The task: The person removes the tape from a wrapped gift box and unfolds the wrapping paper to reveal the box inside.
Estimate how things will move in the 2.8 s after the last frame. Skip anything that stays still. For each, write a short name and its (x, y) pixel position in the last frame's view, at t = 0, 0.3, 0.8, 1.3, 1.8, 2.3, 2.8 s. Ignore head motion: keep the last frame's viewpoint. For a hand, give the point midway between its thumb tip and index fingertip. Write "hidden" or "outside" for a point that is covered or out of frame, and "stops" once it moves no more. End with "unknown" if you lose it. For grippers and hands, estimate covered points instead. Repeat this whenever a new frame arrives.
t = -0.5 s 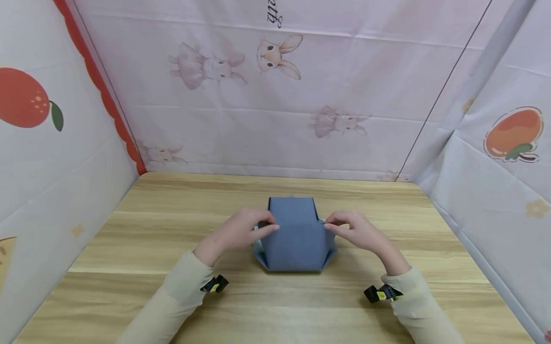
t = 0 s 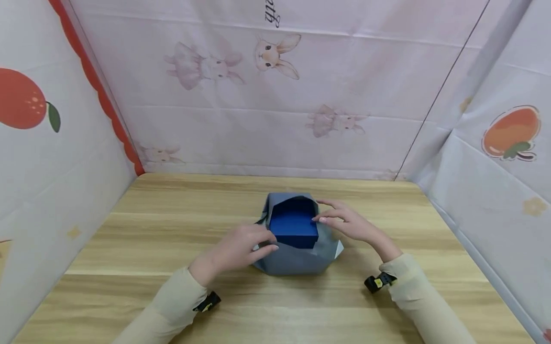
left hand: (274, 248) (274, 256) (270, 284) (266, 295) (261, 285) (258, 266) (256, 237)
right hand: (314, 219) (310, 203) (310, 190) (314, 194) (310, 201) (310, 210) (316, 242)

